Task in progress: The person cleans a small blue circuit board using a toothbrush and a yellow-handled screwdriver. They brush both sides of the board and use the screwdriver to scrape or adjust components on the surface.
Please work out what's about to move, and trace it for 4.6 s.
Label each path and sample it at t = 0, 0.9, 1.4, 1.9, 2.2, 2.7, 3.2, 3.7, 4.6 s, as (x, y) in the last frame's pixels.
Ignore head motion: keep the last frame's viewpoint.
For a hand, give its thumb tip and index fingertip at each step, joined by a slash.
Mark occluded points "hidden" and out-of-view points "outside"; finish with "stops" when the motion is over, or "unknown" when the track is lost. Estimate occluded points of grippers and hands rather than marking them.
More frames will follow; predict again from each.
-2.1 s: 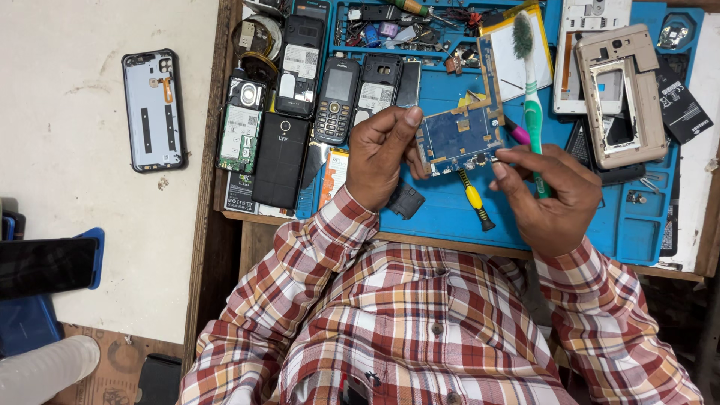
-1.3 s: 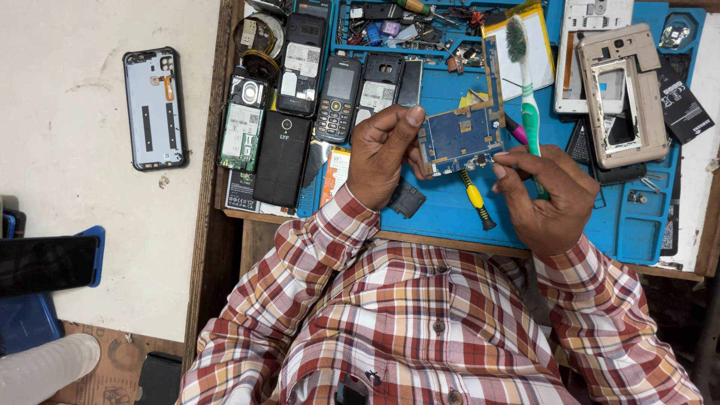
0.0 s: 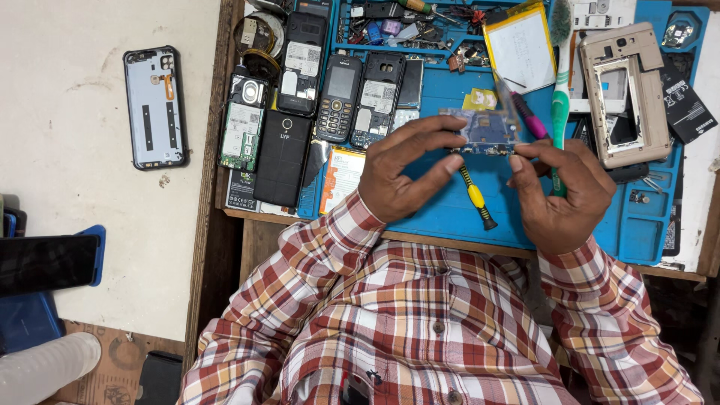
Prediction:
blue circuit board: (478, 130) (486, 130) (501, 132) (503, 135) (502, 136) (501, 138) (497, 139) (493, 134) (486, 154)
green and white toothbrush: (560, 101) (558, 106) (541, 95) (548, 97) (540, 97) (542, 98) (538, 98) (540, 98) (544, 102)
left hand: (458, 159)/(461, 139) (458, 165)/(456, 154) (468, 177)/(467, 156) (462, 171)/(462, 159) (462, 174)/(462, 162) (469, 179)/(464, 164) (466, 180)/(466, 168) (471, 175)/(463, 156) (477, 195)/(462, 125)
right hand: (514, 156)/(522, 146) (518, 163)/(527, 156) (537, 146)/(526, 153) (540, 145)/(531, 153) (538, 147)/(528, 157) (536, 148)/(527, 157) (531, 152)/(523, 160) (521, 155)/(516, 158) (511, 158)/(514, 155)

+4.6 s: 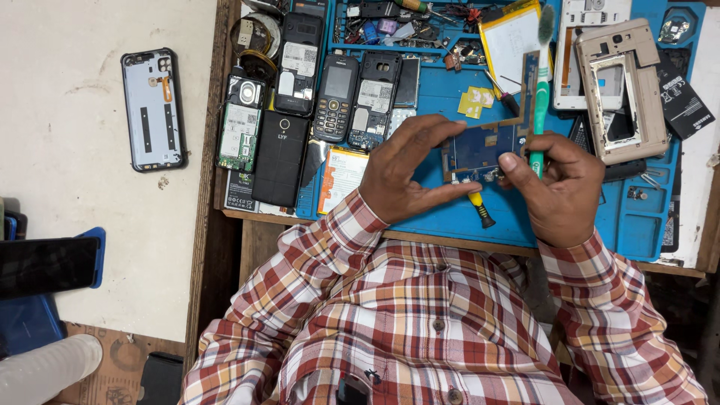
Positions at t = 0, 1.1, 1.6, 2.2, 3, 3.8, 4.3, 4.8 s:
blue circuit board: (484, 152) (489, 166) (481, 147) (483, 149) (484, 148) (487, 161) stops
green and white toothbrush: (541, 99) (522, 103) (532, 113) (536, 113) (539, 112) (539, 113) (544, 112) (550, 110)
left hand: (474, 194)/(459, 123) (477, 203)/(471, 136) (473, 187)/(456, 114) (473, 190)/(457, 118) (472, 188)/(459, 115) (473, 203)/(464, 127) (475, 199)/(466, 135) (475, 198)/(469, 139)
right hand: (509, 156)/(512, 153) (519, 155)/(509, 150) (534, 149)/(511, 156) (534, 149)/(512, 157) (539, 148)/(516, 145) (538, 151)/(521, 160) (538, 149)/(522, 146) (540, 147)/(530, 156)

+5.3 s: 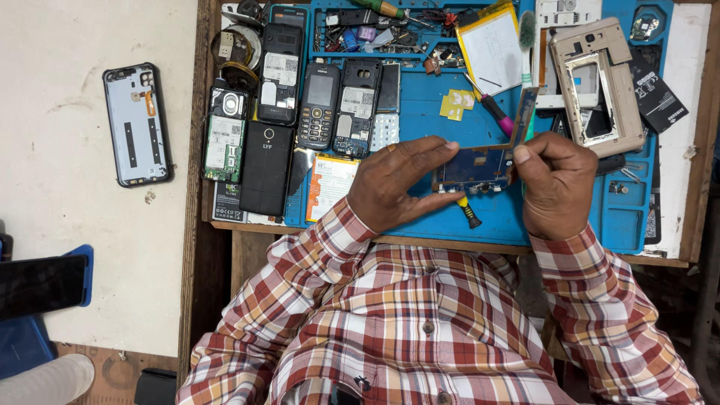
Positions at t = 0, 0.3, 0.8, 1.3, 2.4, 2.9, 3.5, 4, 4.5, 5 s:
blue circuit board: (474, 168) (473, 169) (473, 168) (466, 162) (464, 172) (455, 177) (444, 168) (440, 139) (419, 109) (453, 136)
green and white toothbrush: (529, 108) (532, 106) (545, 102) (531, 110) (533, 101) (547, 99) (512, 108) (551, 97) (538, 96) (516, 100)
clear plastic film: hidden hidden hidden hidden hidden (463, 167) (462, 156) (487, 152) (471, 142) hidden
left hand: (458, 202)/(452, 147) (458, 204)/(453, 147) (463, 214)/(454, 142) (489, 154)/(478, 148) (474, 175)/(470, 163) (455, 167)/(462, 131) (460, 177)/(473, 121) (444, 177)/(442, 130) (402, 116)/(391, 88) (432, 140)/(407, 73)
right hand: (517, 149)/(513, 166) (512, 148)/(513, 164) (506, 150)/(512, 161) (488, 163)/(501, 165) (497, 151)/(502, 147) (492, 154)/(497, 141) (471, 171)/(483, 164) (503, 163)/(511, 162) (506, 143)/(512, 133) (491, 159)/(492, 146)

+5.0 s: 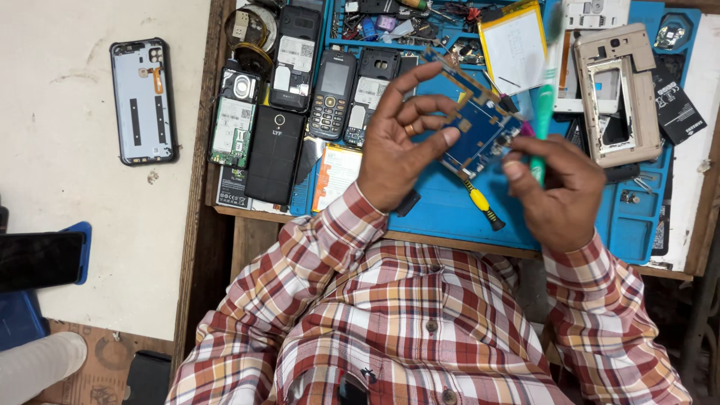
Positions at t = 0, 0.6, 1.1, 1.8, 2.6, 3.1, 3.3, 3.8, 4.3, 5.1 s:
blue circuit board: (477, 133) (505, 161) (506, 143) (503, 156) (501, 157) (483, 127) (479, 119) (446, 86) (477, 120) (472, 149)
green and white toothbrush: (544, 99) (549, 95) (544, 100) (535, 100) (540, 97) (477, 163) (481, 166) (472, 111) stops
yellow-handled screwdriver: (477, 197) (477, 197) (477, 197) (477, 197) (477, 197) (477, 197) (477, 197) (523, 167) (581, 154) (571, 203)
left hand: (455, 136)/(434, 65) (463, 140)/(475, 120) (457, 133)/(474, 117) (465, 138)/(466, 166) (461, 137)/(464, 163) (440, 119)/(445, 143) (438, 114)/(441, 137) (403, 97)/(416, 89) (434, 123)/(434, 77) (456, 147)/(453, 106)
right hand: (513, 158)/(514, 146) (543, 138)/(531, 153) (512, 156)/(518, 138) (532, 144)/(520, 137) (535, 148)/(517, 141) (476, 175)/(500, 157) (458, 203)/(483, 185) (510, 164)/(519, 156) (588, 165)/(582, 146) (539, 182)/(554, 177)

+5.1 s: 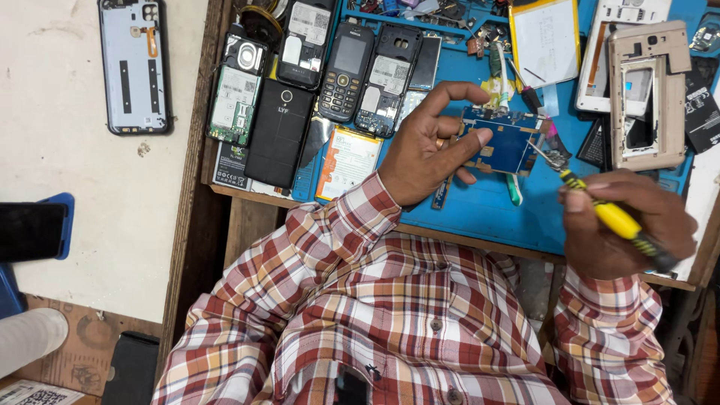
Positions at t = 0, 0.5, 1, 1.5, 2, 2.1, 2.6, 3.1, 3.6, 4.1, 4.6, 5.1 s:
yellow-handled screwdriver: (596, 205) (553, 185) (554, 185) (554, 183) (553, 184) (547, 185) (538, 184) (542, 184) (530, 188) (532, 188) (534, 187) (564, 189)
left hand: (485, 138)/(484, 93) (487, 140)/(499, 98) (488, 140)/(501, 97) (487, 139)/(500, 97) (488, 139)/(500, 100) (487, 137)/(499, 99) (486, 135)/(497, 95) (488, 137)/(499, 97) (488, 131)/(497, 93) (486, 131)/(496, 95) (486, 135)/(497, 100) (480, 128)/(490, 95)
right hand: (570, 182)/(587, 177) (530, 172)/(544, 155) (533, 172)/(546, 157) (533, 167)/(547, 152) (531, 168)/(542, 155) (526, 171)/(535, 158) (522, 168)/(530, 155) (522, 168)/(534, 156) (513, 171)/(519, 158) (516, 171)/(523, 159) (519, 172)/(526, 163) (545, 174)/(550, 161)

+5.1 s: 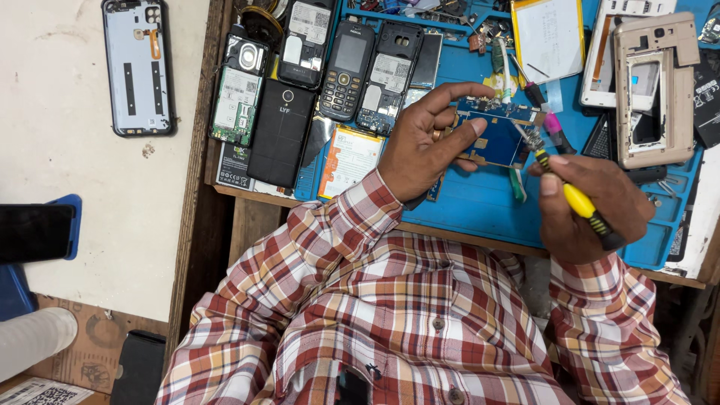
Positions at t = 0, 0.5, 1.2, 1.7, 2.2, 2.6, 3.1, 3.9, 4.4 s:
blue circuit board: (494, 133) (497, 144) (485, 132) (486, 132) (494, 129) (501, 134) (495, 137) (501, 155) (497, 158)
yellow-handled screwdriver: (565, 188) (545, 184) (549, 189) (565, 176) (565, 177) (568, 202) (623, 183) (568, 164) (568, 164)
left hand: (481, 126)/(491, 92) (486, 136)/(497, 102) (474, 122)/(477, 92) (476, 123)/(476, 97) (489, 141)/(481, 104) (492, 151)/(485, 132) (484, 138)/(481, 87) (495, 150)/(488, 110) (495, 147)/(495, 102)
right hand: (546, 172)/(551, 160) (527, 169)/(538, 155) (534, 173)/(543, 160) (545, 159)/(554, 145) (549, 163)/(561, 148) (546, 181)/(565, 172) (590, 167)/(595, 149) (542, 157)/(550, 141) (546, 149)/(548, 138)

